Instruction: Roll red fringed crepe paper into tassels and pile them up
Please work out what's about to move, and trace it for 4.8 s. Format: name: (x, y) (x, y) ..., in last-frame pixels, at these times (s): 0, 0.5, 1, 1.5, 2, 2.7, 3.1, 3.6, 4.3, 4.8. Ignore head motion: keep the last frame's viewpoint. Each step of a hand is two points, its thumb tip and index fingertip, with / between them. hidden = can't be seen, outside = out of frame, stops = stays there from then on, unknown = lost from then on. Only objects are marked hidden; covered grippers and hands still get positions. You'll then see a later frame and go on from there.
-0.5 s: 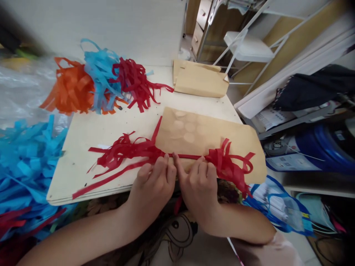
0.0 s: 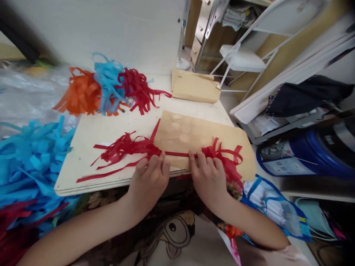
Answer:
red fringed crepe paper tassel: (177, 154) (182, 155) (194, 164) outside hidden hidden hidden hidden outside outside
left hand: (164, 163)/(166, 162) (168, 154)/(169, 151) (170, 167)/(186, 161) unknown
right hand: (197, 165)/(190, 152) (202, 164)/(199, 157) (215, 162)/(212, 164) outside outside unknown

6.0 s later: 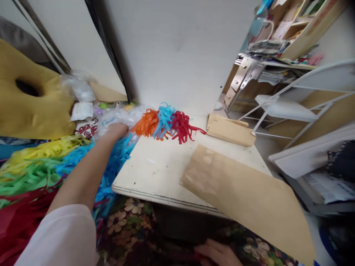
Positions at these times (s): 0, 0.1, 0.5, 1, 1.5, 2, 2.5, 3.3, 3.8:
red fringed crepe paper tassel: (194, 260) (192, 254) (195, 241) outside outside outside outside outside outside
left hand: (132, 127)/(131, 124) (131, 128)/(130, 125) (134, 125)/(133, 122) (174, 195)/(173, 192) (207, 261)/(198, 265) outside outside (207, 251)/(215, 253) (196, 231)/(200, 228)

